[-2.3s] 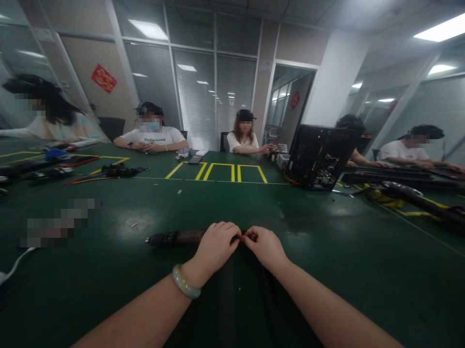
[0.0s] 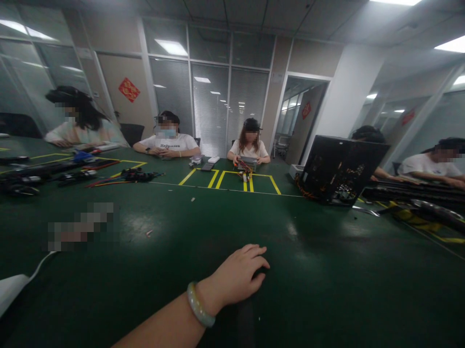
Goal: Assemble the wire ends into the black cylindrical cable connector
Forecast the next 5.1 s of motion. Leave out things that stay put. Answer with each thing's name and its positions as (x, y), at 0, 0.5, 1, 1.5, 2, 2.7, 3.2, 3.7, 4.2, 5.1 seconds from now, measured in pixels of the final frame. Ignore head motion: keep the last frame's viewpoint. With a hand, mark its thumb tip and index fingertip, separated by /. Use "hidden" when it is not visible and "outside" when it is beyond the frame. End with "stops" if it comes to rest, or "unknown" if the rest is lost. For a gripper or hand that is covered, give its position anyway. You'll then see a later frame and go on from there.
black cylindrical cable connector: hidden hidden (328, 244) (217, 246) stops
left hand: (265, 278)/(272, 269) (265, 278)/(273, 268) (266, 282)/(276, 248) (256, 259)/(256, 239) (255, 258)/(260, 240) (253, 260)/(257, 251) (255, 259)/(258, 254) (255, 258)/(259, 256) stops

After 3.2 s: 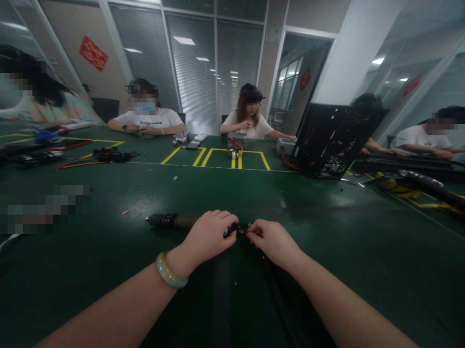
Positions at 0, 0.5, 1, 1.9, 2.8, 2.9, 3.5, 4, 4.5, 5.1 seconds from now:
right hand: (250, 235)/(248, 235) (251, 228)/(248, 229) (249, 229)/(247, 230) (244, 230)/(239, 232) (245, 235)/(243, 235) (245, 234)/(242, 235) (245, 232)/(243, 233) (245, 233)/(243, 235) (246, 234)/(244, 235) (244, 230)/(241, 232)

